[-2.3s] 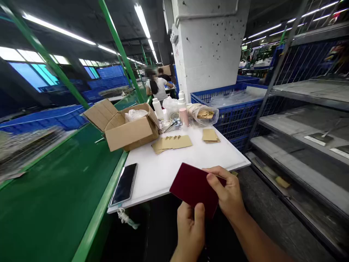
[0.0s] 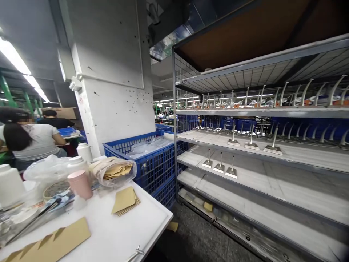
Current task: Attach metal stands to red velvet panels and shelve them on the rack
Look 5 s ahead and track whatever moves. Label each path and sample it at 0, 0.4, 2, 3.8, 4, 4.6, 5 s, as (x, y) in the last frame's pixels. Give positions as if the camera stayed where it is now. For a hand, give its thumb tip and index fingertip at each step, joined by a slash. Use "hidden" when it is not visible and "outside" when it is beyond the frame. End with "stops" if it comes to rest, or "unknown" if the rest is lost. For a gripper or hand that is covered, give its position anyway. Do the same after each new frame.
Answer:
red velvet adhesive panel: (70, 237) (70, 237) (70, 237) (16, 250) (10, 255) outside (7, 260)
tan backing paper: hidden hidden hidden (76, 213) (115, 170) (121, 178) hidden

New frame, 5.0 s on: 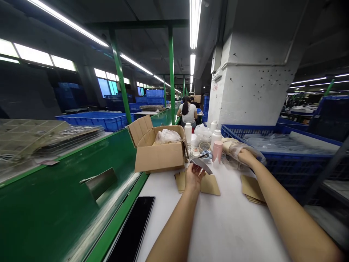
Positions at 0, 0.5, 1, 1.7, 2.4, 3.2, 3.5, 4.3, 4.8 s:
red velvet adhesive panel: (202, 166) (210, 168) (226, 166) (228, 164) outside (236, 243) (228, 234) stops
metal stand with square base: (101, 183) (101, 183) hidden hidden (229, 227) (227, 219) (226, 213) stops
left hand: (193, 164)/(195, 165) (204, 165)/(202, 166) (124, 152)/(116, 144) unknown
right hand: (237, 150)/(236, 149) (214, 174)/(212, 168) (235, 167)/(236, 167) (239, 164)/(239, 164) outside (253, 240)/(253, 246) (244, 230)/(244, 237) (242, 227)/(242, 234) (242, 227)/(242, 234)

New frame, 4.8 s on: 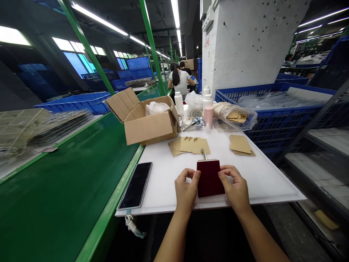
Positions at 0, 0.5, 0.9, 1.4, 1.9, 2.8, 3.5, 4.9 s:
left hand: (199, 171)/(197, 177) (199, 170)/(197, 177) (199, 169)/(197, 176) (198, 169)/(197, 176) (198, 169)/(197, 177) (198, 166)/(193, 177) (212, 160)/(212, 162) (204, 186)/(204, 177)
right hand: (220, 172)/(220, 177) (220, 172)/(220, 177) (220, 172)/(220, 177) (220, 172)/(220, 176) (220, 171)/(220, 176) (220, 170)/(220, 176) (228, 172)/(224, 174) (211, 185)/(214, 172)

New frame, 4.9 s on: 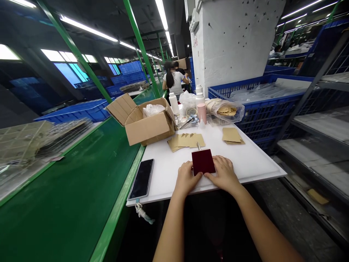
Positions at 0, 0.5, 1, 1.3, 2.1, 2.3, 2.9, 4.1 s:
red velvet adhesive panel: (203, 162) (203, 158) (202, 156) (204, 157) (202, 159) (205, 161) (211, 166) (211, 165)
metal stand with square base: (202, 159) (203, 159) (202, 157) (204, 158) (202, 160) (205, 163) (211, 166) (211, 163)
left hand: (200, 173)/(200, 166) (203, 169)/(203, 166) (202, 169)/(203, 164) (207, 174)/(204, 163) (206, 172)/(204, 168) (205, 174)/(205, 168) (209, 177)/(209, 170) (206, 175)/(208, 170)
right hand: (206, 173)/(208, 161) (208, 166)/(210, 164) (217, 163)/(209, 157) (214, 167)/(209, 161) (214, 165)/(208, 160) (218, 164)/(209, 164) (226, 162)/(210, 165) (219, 168)/(211, 160)

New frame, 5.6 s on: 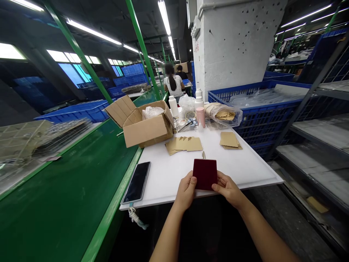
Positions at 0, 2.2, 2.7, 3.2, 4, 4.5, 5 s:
red velvet adhesive panel: (205, 174) outside hidden hidden hidden hidden hidden
metal stand with square base: (205, 171) outside hidden hidden hidden hidden hidden
red velvet adhesive panel: (195, 144) (195, 144) (195, 144) (195, 144) (193, 147) (193, 145) (182, 130)
right hand: (211, 185)/(205, 172) outside unknown

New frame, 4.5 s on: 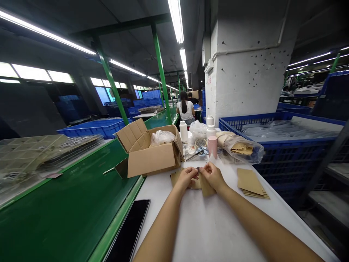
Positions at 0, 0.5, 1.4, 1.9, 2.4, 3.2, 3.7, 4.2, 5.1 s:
red velvet adhesive panel: (206, 183) (194, 162) (193, 162) (189, 165) (191, 167) (226, 164) (221, 168) (316, 251) outside
tan backing paper: hidden (205, 163) (212, 163) (238, 147) hidden hidden hidden hidden hidden
metal stand with square base: (122, 169) (122, 169) (122, 169) (122, 169) (122, 169) (122, 169) (99, 194) (147, 232) (215, 229)
left hand: (199, 170)/(197, 174) (188, 163)/(186, 166) (185, 162)/(184, 165) (185, 161)/(185, 164) (188, 163)/(189, 165) (137, 153)/(143, 150) (101, 187)/(93, 189) (142, 238)/(136, 223) outside
right hand: (200, 169)/(204, 171) (209, 163)/(210, 162) (214, 161)/(217, 162) (244, 152)/(241, 149) unknown

